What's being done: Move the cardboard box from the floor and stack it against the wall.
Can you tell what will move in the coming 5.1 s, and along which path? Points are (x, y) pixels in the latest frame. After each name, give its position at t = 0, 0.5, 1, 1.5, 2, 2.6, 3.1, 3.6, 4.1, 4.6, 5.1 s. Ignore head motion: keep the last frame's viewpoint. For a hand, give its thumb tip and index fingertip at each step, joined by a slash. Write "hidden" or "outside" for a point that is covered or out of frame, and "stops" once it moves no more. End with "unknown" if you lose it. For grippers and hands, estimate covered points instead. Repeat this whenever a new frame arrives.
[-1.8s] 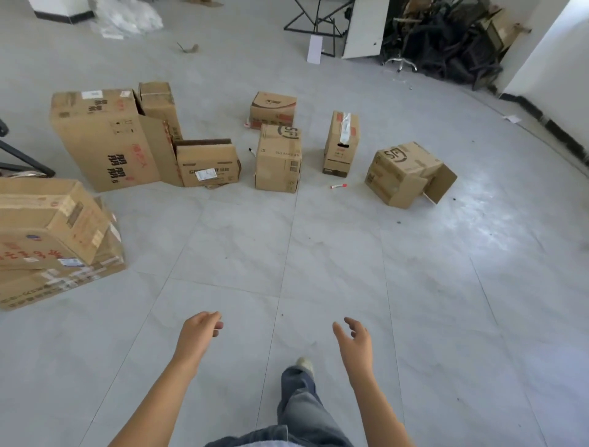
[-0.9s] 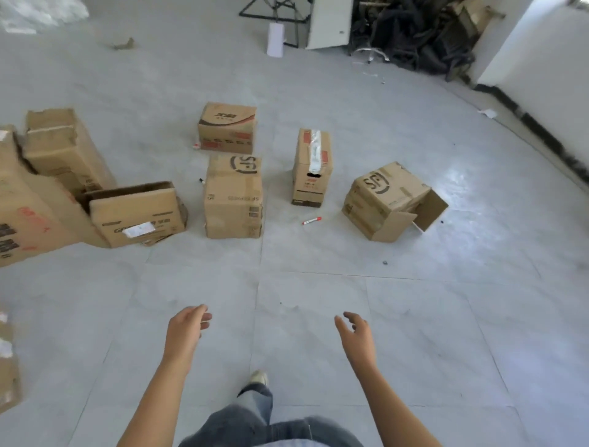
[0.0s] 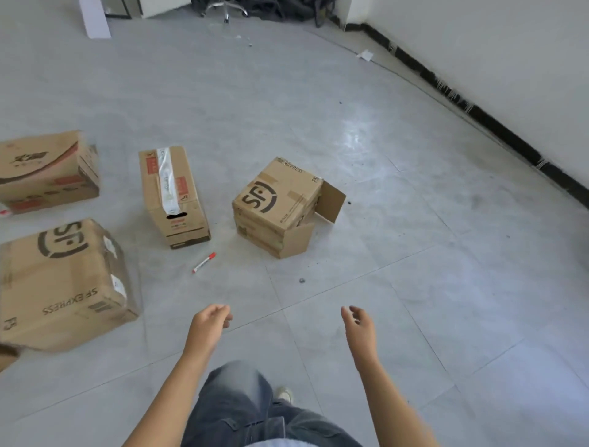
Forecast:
SF Express cardboard box with open flaps: (281, 206) (281, 206) (281, 206) (281, 206) (276, 204) (292, 197) (311, 186) (292, 206) (236, 335) outside outside
left hand: (227, 309)/(233, 316) (240, 198)/(245, 202) (289, 177)/(291, 181) (309, 190)/(309, 195) (305, 227)/(301, 223) (301, 197)/(296, 200) (312, 171)/(302, 174) (294, 189)/(275, 193) (263, 422)/outside outside unknown
right hand: (342, 309)/(346, 309) (350, 215)/(355, 219) (367, 190)/(368, 193) (361, 170)/(361, 171) (340, 199)/(344, 194) (340, 167)/(339, 169) (343, 114)/(344, 119) (301, 87)/(301, 96) (185, 162)/(186, 167) outside unknown

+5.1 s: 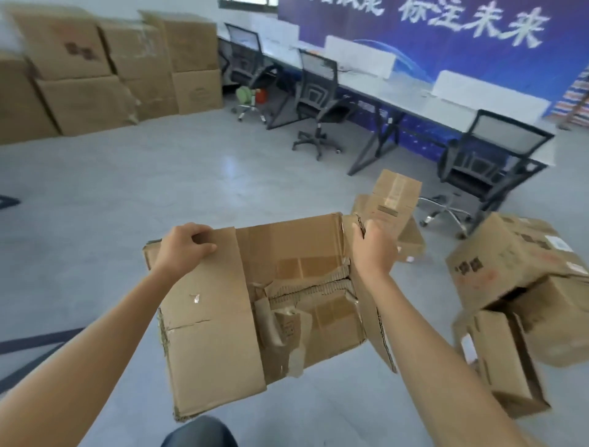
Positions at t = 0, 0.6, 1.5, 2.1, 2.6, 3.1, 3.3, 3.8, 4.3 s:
SF Express cardboard box with open flaps: (264, 307) (146, 168) (116, 43) (91, 42) (97, 45) (97, 22) (88, 16) outside outside
left hand: (213, 244)/(209, 229) (99, 156)/(93, 148) (62, 36)/(51, 27) (41, 37)/(33, 31) (57, 35)/(52, 31) (56, 14)/(49, 10) (48, 9)/(41, 3) outside outside
right hand: (359, 219)/(366, 240) (203, 97)/(211, 115) outside/(161, 12) outside/(124, 6) (125, 10)/(132, 19) outside/(120, 1) outside outside outside

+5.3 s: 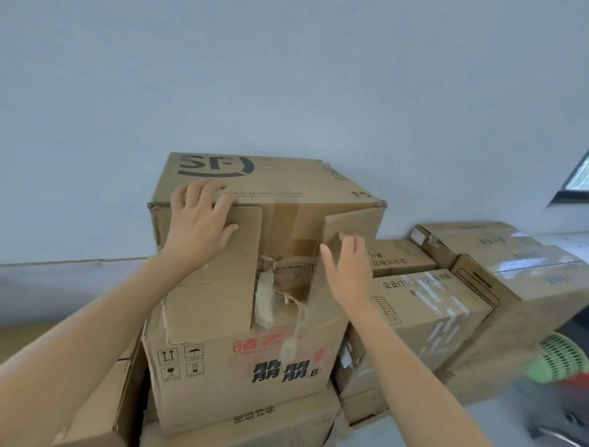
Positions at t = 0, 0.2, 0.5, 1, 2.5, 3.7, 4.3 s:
SF Express cardboard box with open flaps: (265, 241) (260, 236) (261, 230) (264, 241) (375, 332) hidden hidden
left hand: (226, 234)/(223, 203) (219, 234)/(206, 195) (225, 223)/(213, 191) (232, 231)/(219, 198) outside unknown
right hand: (322, 240)/(338, 237) (309, 260)/(328, 227) (309, 257)/(322, 219) (321, 277)/(334, 240) outside unknown

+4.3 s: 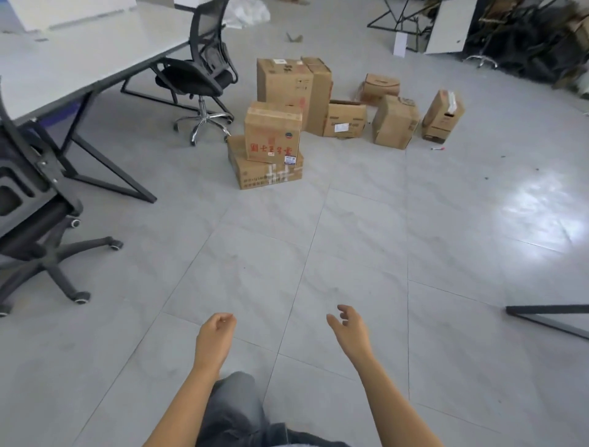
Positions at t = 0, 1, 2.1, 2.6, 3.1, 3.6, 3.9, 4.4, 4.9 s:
left hand: (232, 316)/(237, 318) (243, 160)/(245, 162) (320, 74)/(321, 77) (334, 62)/(334, 67) (319, 57)/(319, 60) (311, 46)/(310, 49) (309, 35)/(309, 38) (308, 44)/(307, 48) (308, 61)/(309, 63)
right hand: (329, 313)/(338, 304) (305, 177)/(312, 180) (354, 98)/(358, 101) (366, 75)/(369, 78) (350, 66)/(352, 69) (337, 53)/(340, 56) (337, 50)/(339, 54) (331, 58)/(333, 64) (324, 77)/(330, 84)

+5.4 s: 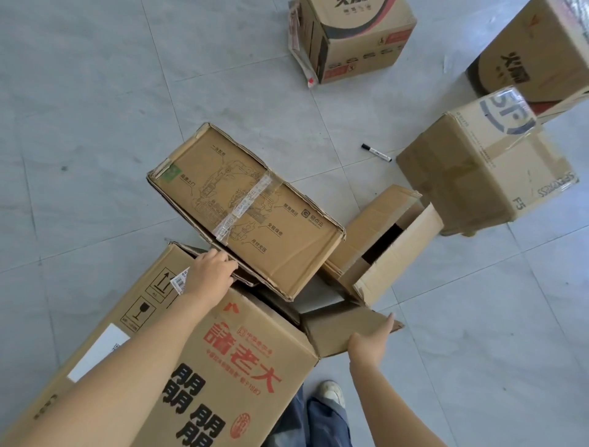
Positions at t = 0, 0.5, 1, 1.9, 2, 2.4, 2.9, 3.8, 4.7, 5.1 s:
large cardboard box with red and black Chinese characters and QR label: (184, 364) (185, 437) outside outside outside outside outside hidden outside hidden
left hand: (232, 275)/(236, 266) (190, 376)/(202, 379) outside unknown
right hand: (362, 347)/(393, 315) outside/(411, 433) outside unknown

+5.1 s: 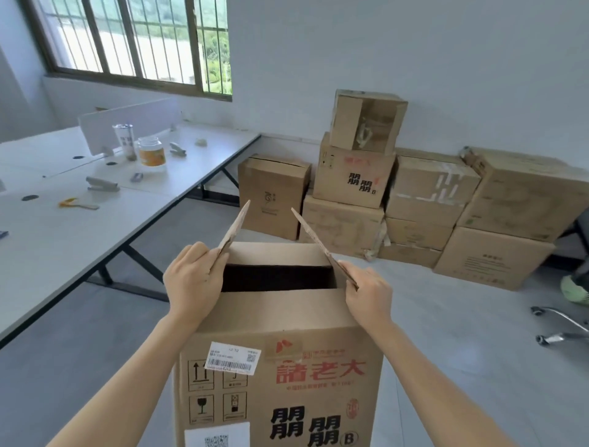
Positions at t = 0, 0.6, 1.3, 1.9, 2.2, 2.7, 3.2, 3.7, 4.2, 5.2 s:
large cardboard box with red and black Chinese characters and QR label: (279, 350) (275, 243) (260, 205) (284, 190) (280, 182) (276, 180) (278, 187) (274, 205) (272, 211) (270, 178)
left hand: (217, 248)/(216, 263) (237, 183)/(235, 192) (244, 163)/(241, 176) (262, 160)/(260, 168) (260, 156)/(261, 159) (260, 167)/(260, 172) (273, 184)/(272, 188) (283, 219)/(271, 228) (279, 227)/(275, 236) (273, 194)/(270, 200)
right hand: (352, 283)/(338, 266) (312, 210)/(301, 200) (290, 183)/(281, 178) (304, 187)/(296, 182) (295, 173)/(286, 170) (292, 179)/(284, 178) (294, 186)/(285, 182) (297, 209)/(293, 209) (293, 217)/(298, 211) (287, 184)/(287, 186)

